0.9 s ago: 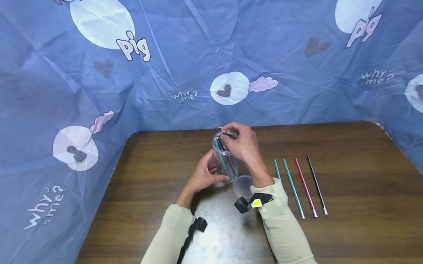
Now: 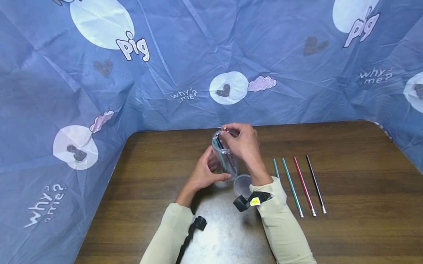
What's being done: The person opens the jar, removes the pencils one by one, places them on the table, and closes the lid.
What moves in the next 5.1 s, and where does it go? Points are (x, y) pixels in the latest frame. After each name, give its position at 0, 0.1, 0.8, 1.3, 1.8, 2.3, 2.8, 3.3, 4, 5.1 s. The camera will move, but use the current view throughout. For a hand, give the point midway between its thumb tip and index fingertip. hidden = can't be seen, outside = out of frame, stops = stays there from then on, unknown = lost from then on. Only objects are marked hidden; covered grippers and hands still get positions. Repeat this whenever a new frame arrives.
red pencil: hidden hidden (221, 145) (221, 144) (220, 142) (223, 140) (227, 143) (226, 144) (228, 142) (235, 134)
right hand: (219, 130) (219, 130) (217, 129) (217, 128) (217, 121) (221, 117) (220, 118) (223, 124) (224, 121) (232, 111)

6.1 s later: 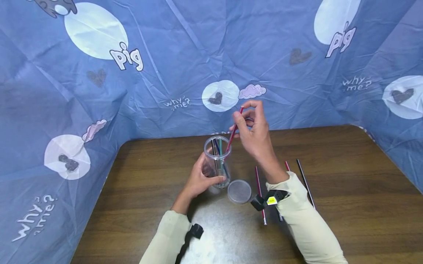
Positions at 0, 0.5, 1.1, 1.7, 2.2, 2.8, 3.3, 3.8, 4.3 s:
red pencil: (233, 132) (233, 124) (250, 117) (268, 144) (277, 150) (300, 147) (315, 149) (323, 160) (324, 170)
right hand: (235, 111) (240, 101) (261, 90) (275, 120) (280, 128) (303, 123) (315, 124) (313, 132) (307, 143)

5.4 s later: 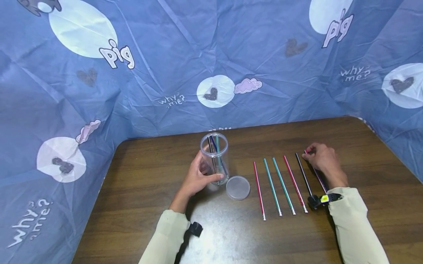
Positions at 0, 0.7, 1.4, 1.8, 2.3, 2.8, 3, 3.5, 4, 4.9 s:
right hand: (299, 153) (300, 153) (301, 149) (301, 141) (292, 135) (274, 135) (269, 135) (245, 132) (223, 133) (214, 137)

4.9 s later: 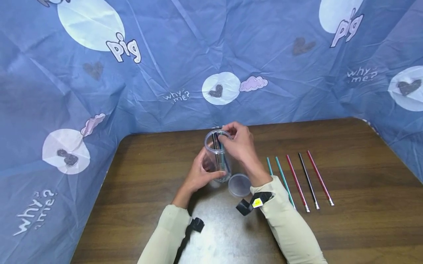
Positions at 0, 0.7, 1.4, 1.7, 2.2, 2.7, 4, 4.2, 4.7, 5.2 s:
green pencil: (221, 153) (221, 153) (221, 150) (220, 146) (223, 140) (226, 133) (235, 115) (240, 116) (259, 113) (274, 126)
right hand: (219, 134) (218, 133) (218, 130) (218, 127) (219, 121) (221, 113) (233, 93) (243, 92) (264, 89) (277, 103)

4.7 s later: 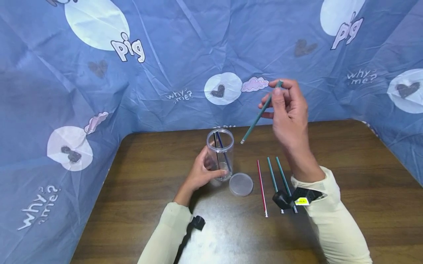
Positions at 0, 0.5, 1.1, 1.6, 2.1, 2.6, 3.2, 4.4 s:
green pencil: (261, 113) (275, 126) (286, 134) (295, 140) (306, 141) (322, 138) (342, 140) (340, 150)
right hand: (266, 89) (278, 103) (285, 114) (294, 120) (306, 122) (323, 119) (342, 119) (335, 128)

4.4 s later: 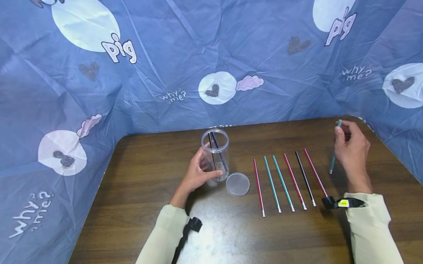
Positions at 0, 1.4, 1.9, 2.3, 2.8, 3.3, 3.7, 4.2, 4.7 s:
green pencil: (335, 147) (333, 170) (332, 173) stops
right hand: (330, 125) (318, 152) (317, 157) (317, 158) (318, 152) (319, 140) (310, 133) (293, 129) (279, 130)

